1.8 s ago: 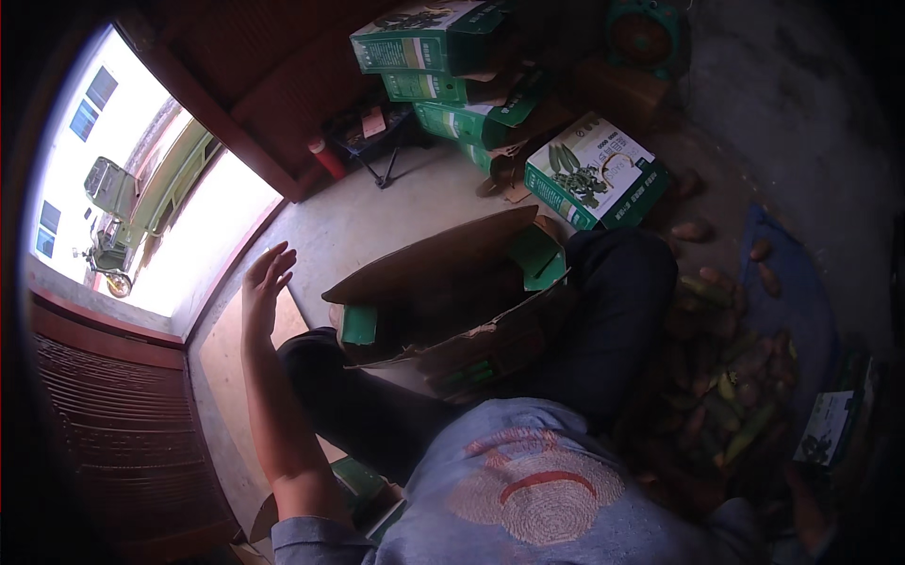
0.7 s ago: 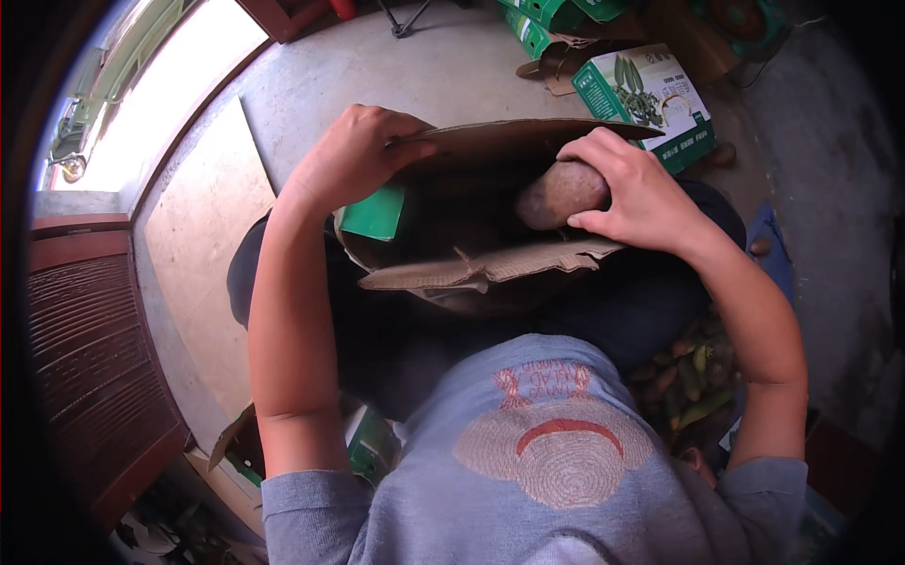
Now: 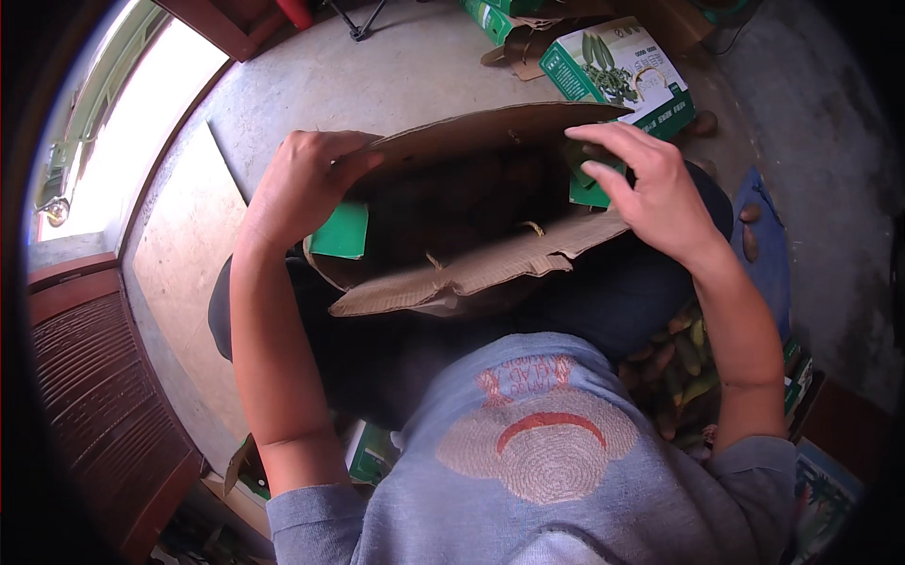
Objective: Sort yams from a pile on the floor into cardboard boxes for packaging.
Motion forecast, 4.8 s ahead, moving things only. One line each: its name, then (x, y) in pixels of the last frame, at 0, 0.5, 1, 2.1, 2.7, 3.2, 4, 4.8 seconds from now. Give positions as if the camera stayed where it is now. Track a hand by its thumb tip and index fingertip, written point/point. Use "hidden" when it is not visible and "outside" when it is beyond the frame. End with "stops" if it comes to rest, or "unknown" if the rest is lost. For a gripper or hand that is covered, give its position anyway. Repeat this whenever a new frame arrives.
left hand: (372, 158)/(355, 158) (290, 122)/(296, 98) (232, 206)/(233, 187) (234, 208)/(237, 195) (240, 212)/(237, 196) (237, 210)/(233, 195) (225, 206)/(224, 189) (220, 206)/(219, 189)
right hand: (598, 169)/(584, 132) (720, 290)/(719, 288) (615, 330)/(618, 320) (645, 366)/(653, 360) (624, 379)/(636, 362) (620, 376)/(634, 359) (622, 391)/(635, 368) (621, 386)/(634, 368)

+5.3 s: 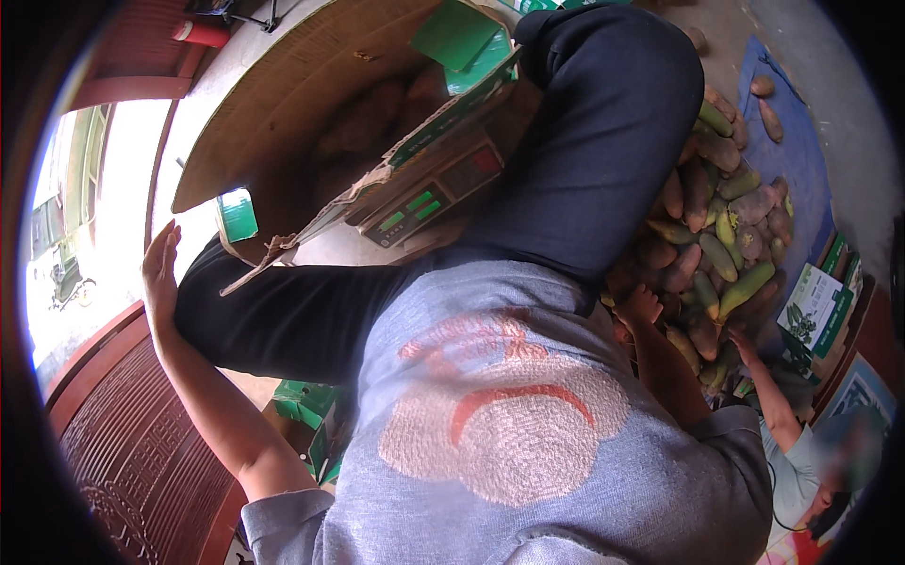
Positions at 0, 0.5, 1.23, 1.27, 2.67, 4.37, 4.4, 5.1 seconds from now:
green cardboard box with a torn flap: (353, 138) (353, 138) (353, 141) (352, 141) (365, 141) (310, 144) (309, 148) (184, 237)
long reddish-brown yam: hidden hidden outside outside (431, 129) (369, 133) (363, 137) (188, 232)
left hand: (168, 236)/(173, 222) (138, 197)/(142, 178) (219, 140)/(215, 112) (218, 140)/(214, 116) (145, 159)/(157, 139) (218, 143)/(211, 145) (222, 140)/(213, 145) (128, 256)/(126, 264)
right hand: (619, 309)/(644, 286) (622, 271)/(650, 257) (655, 6)/outside (580, 5)/outside (670, 253)/(677, 249) (448, 121)/(449, 119) (452, 119)/(457, 118) (180, 195)/(167, 207)

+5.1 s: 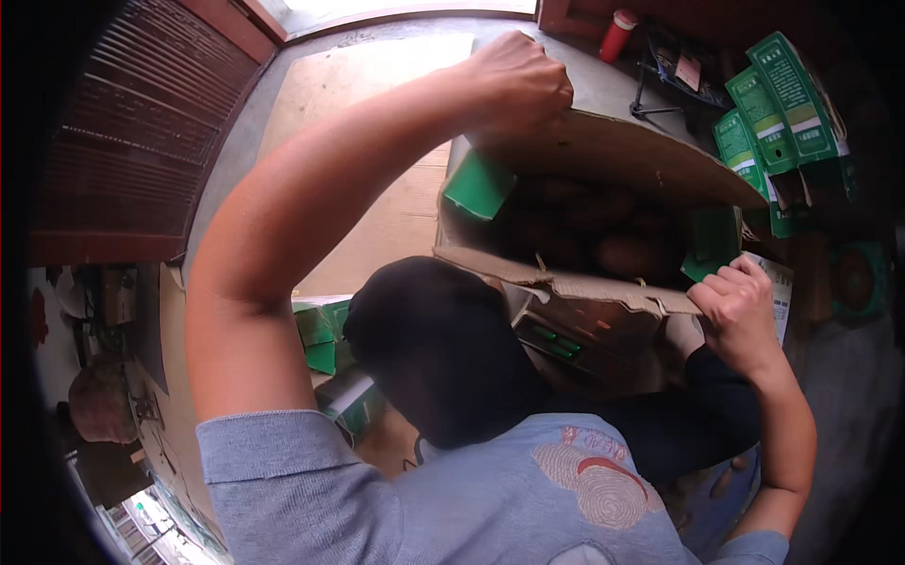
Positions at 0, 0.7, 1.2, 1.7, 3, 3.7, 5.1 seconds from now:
green cardboard box with a torn flap: (594, 219) (290, 228) (314, 261) stops
long reddish-brown yam: (632, 256) (322, 253) hidden hidden hidden hidden hidden
left hand: (556, 115)/(533, 102) (235, 169)/(227, 173) (197, 187)/(199, 159) (570, 154)/(566, 148) (624, 483)/(626, 478) (583, 468)/(595, 467) (572, 451)/(599, 456)
right hand: (706, 302)/(713, 309) (343, 267)/(342, 264) (807, 271)/(809, 253) (626, 457)/(631, 443) (605, 445)/(609, 437) (625, 438)/(620, 432) (647, 487)/(653, 482)

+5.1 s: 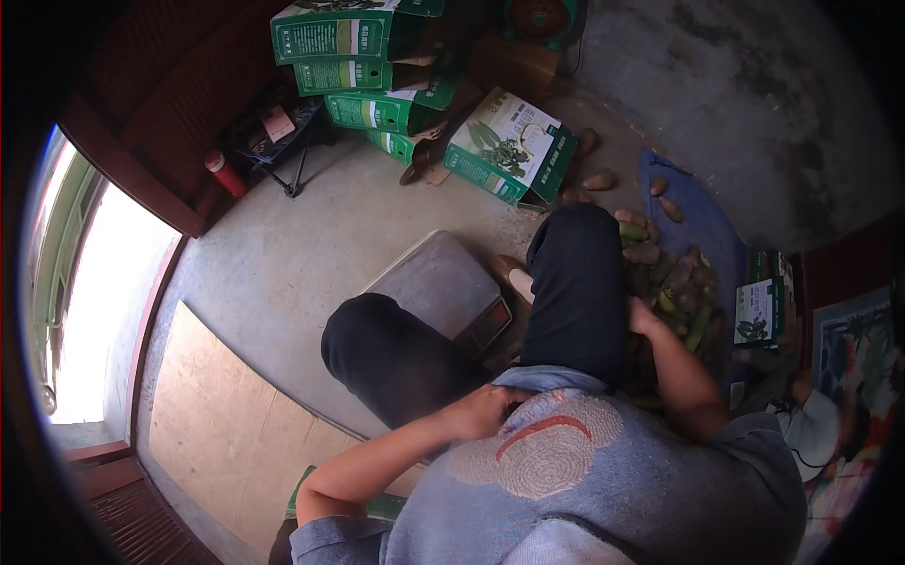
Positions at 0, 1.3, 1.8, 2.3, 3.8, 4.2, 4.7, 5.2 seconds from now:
left hand: (521, 427)/(538, 400) (547, 379)/(541, 353) (577, 396)/(578, 352) (586, 393)/(577, 345) (560, 383)/(547, 347) (543, 394)/(534, 352) (555, 383)/(548, 351) (534, 382)/(532, 339)
right hand: (623, 308)/(621, 301) (570, 301)/(565, 302) (594, 304)/(581, 308) (572, 290)/(559, 296) (585, 302)/(580, 295) (587, 289)/(581, 279) (591, 294)/(588, 288) (570, 285)/(567, 286)

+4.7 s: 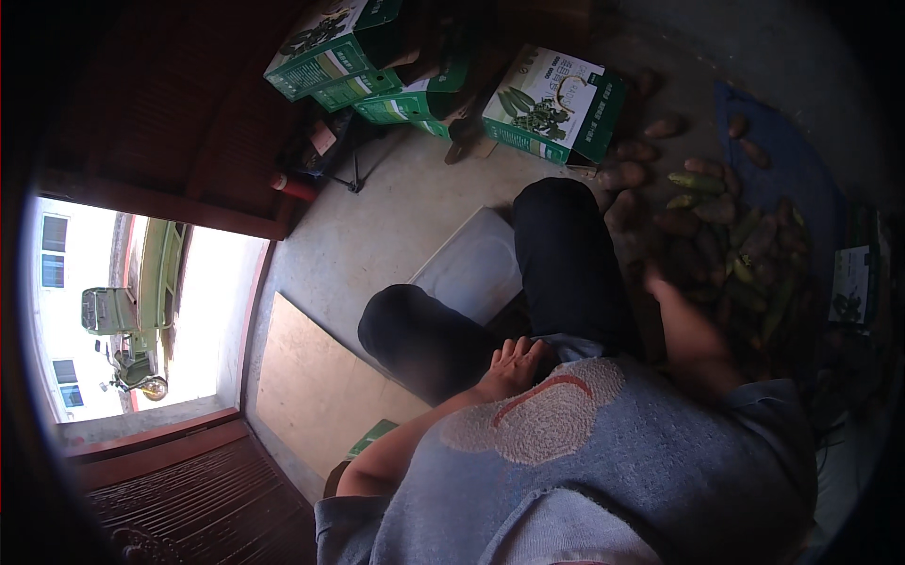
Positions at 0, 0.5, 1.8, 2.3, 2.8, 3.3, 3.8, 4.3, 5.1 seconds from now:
green and white cardboard box: (553, 106) (553, 106) (500, 65) (514, 73) (417, 153) (305, 273) (413, 265) (464, 239) (435, 256)
left hand: (543, 380)/(541, 346) (516, 379)/(515, 338) (330, 349)/(316, 343) (321, 361)/(306, 356) (320, 370)/(304, 364) (341, 348)/(295, 340) (399, 336)/(390, 317) (437, 301)/(432, 294) (445, 321)/(443, 300)
right hand: (635, 261)/(634, 254) (614, 251)/(614, 250) (545, 136)/(545, 141) (580, 66)/(582, 66) (549, 62)/(530, 64) (451, 174)/(437, 180) (531, 173)/(517, 157) (634, 278)/(633, 267) (602, 229)/(599, 223)

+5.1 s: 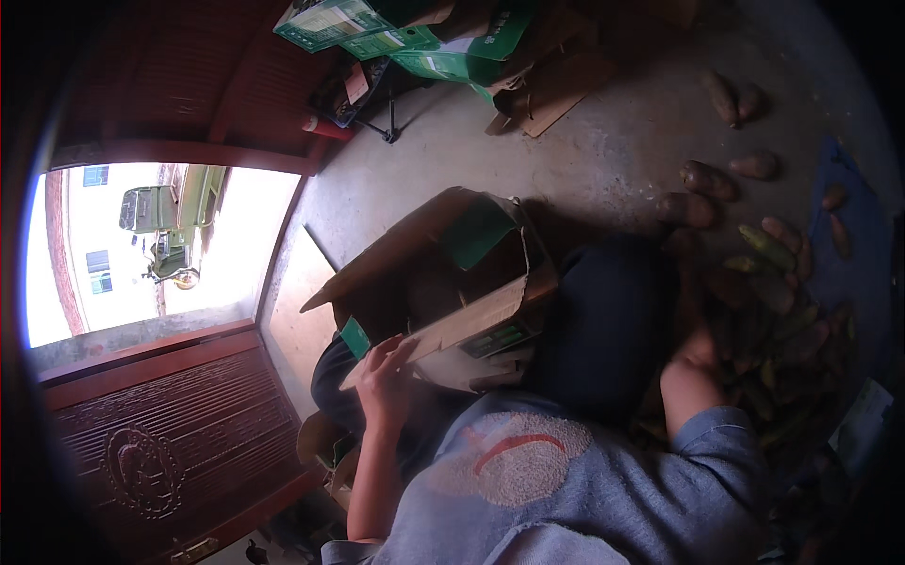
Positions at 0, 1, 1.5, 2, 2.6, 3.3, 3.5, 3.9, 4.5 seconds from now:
green and white cardboard box: (431, 282) (389, 295) (405, 295) (424, 308) (446, 296) (436, 271) stops
oblong mottled brown yam: hidden (611, 115) (421, 302) hidden hidden hidden hidden hidden hidden
left hand: (414, 356)/(418, 336) (308, 306)/(294, 287) (328, 288)/(333, 279) (334, 293)/(337, 281) (337, 307)/(342, 282) (278, 328)/(262, 314) (276, 344)/(262, 330) (275, 357)/(264, 343) (281, 350)/(273, 336)
right hand: (675, 279)/(677, 268) (649, 157)/(606, 108) (423, 315)/(437, 270) (418, 316)/(410, 303) (394, 321)/(388, 290) (677, 318)/(686, 308) (667, 319)/(672, 311) (739, 323)/(761, 311) (733, 364)/(750, 347)

